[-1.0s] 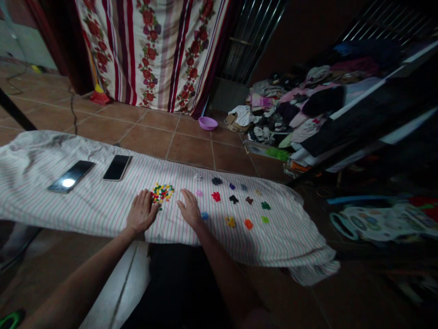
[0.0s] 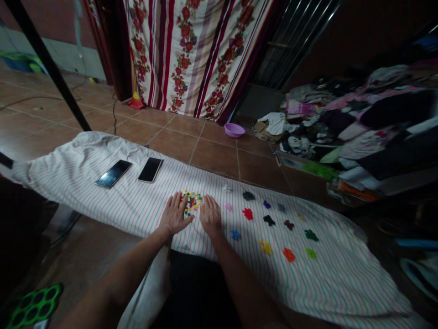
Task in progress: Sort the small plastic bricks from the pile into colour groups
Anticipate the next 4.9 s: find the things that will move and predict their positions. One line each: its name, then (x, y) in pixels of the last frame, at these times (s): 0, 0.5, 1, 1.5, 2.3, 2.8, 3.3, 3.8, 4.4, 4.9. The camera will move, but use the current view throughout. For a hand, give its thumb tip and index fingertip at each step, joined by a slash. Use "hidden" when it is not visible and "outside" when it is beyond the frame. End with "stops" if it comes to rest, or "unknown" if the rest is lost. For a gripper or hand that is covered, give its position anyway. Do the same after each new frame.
pile of mixed-colour small bricks: (192, 202) (195, 200) (199, 198) (200, 198) hidden hidden hidden (193, 214) (193, 208) (200, 212)
left hand: (193, 217)/(187, 197) (198, 210)/(195, 192) (204, 207)/(205, 201) (201, 206)/(202, 204) (202, 205)/(203, 203) (202, 206)/(205, 199) (201, 203)/(206, 199) (197, 220)/(201, 206) (196, 222)/(194, 198) (201, 221)/(202, 200)
right hand: (203, 206)/(203, 198) (208, 205)/(206, 196) (211, 207)/(207, 197) (207, 210)/(205, 200) (209, 210)/(206, 202) (209, 210)/(206, 202) (209, 210)/(206, 202) (209, 210)/(205, 201) (209, 210)/(205, 201) (211, 212)/(206, 202)

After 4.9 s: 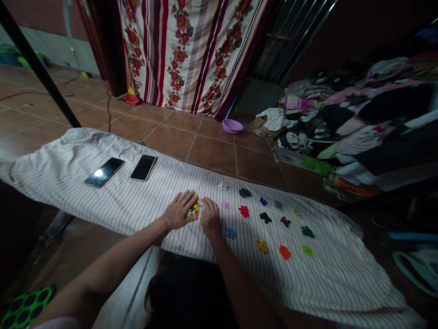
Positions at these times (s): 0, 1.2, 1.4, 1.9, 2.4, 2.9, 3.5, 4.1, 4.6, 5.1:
left hand: (196, 219)/(197, 197) (179, 203)/(184, 189) (178, 203)/(183, 190) (178, 211)/(179, 199) (178, 210)/(180, 200) (177, 209)/(179, 198) (177, 210)/(180, 201) (178, 211)/(180, 202) (179, 210)/(180, 201) (181, 206)/(181, 200)
right hand: (207, 210)/(201, 199) (207, 211)/(201, 200) (206, 211)/(200, 200) (207, 211)/(201, 201) (180, 205)/(186, 191) (184, 203)/(186, 193) (184, 210)/(182, 202) (184, 216)/(182, 205) (185, 212)/(182, 204) (186, 210)/(183, 204)

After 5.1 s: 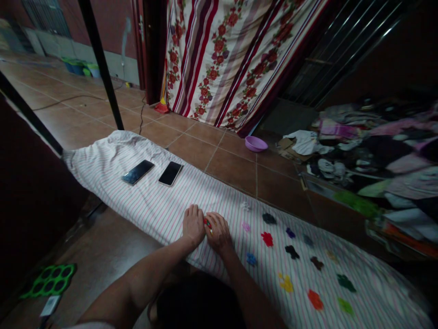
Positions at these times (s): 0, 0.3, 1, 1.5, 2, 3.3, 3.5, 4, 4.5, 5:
pile of mixed-colour small bricks: (207, 223) (211, 225) (221, 231) (221, 229) hidden (220, 227) (216, 229) (216, 229) (212, 227) (212, 225)
left hand: (201, 218)/(201, 213) (206, 224)/(207, 213) (225, 245)/(222, 216) (226, 238)/(227, 219) (222, 235)/(226, 226) (218, 229)/(221, 226) (212, 223)/(216, 220) (215, 220)/(217, 220) (211, 240)/(211, 218) (222, 237)/(226, 227)
right hand: (206, 224)/(204, 217) (210, 224)/(206, 215) (235, 229)/(231, 219) (233, 234)/(228, 226) (231, 235)/(226, 226) (227, 234)/(220, 225) (227, 234)/(220, 226) (227, 236)/(220, 227) (225, 235)/(219, 224) (232, 236)/(229, 223)

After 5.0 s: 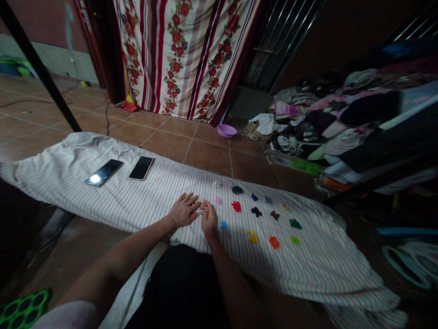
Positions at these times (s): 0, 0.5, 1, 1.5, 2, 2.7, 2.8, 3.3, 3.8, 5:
left hand: (198, 214)/(201, 204) (190, 211)/(193, 203) (188, 211)/(188, 198) (175, 208)/(175, 199) (172, 206)/(175, 200) (169, 205)/(173, 201) stops
right hand: (207, 210)/(203, 200) (206, 210)/(201, 203) (202, 209)/(198, 201) (199, 213)/(191, 205) (197, 212)/(192, 210) (195, 212)/(191, 209) stops

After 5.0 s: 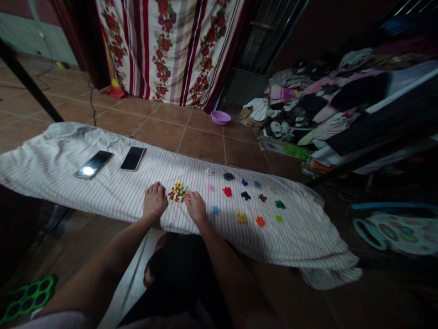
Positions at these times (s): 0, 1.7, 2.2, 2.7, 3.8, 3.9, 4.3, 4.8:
small orange brick: (185, 196) (190, 196) (213, 201) (238, 207) (263, 222) (263, 222) (261, 221) hidden

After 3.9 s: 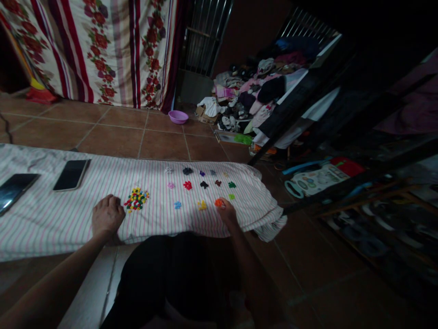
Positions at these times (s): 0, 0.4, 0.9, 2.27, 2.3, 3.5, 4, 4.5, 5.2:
small yellow brick: hidden hidden hidden (143, 197) (143, 197) (158, 195) (165, 204) (203, 205) (201, 204)
right hand: (219, 207)/(218, 199) (219, 206)/(216, 199) (214, 199)/(211, 197) (144, 201)/(142, 199) (145, 201)/(142, 200) (160, 198)/(157, 196) (167, 208)/(165, 206) (206, 208)/(203, 205) (202, 208)/(201, 201)

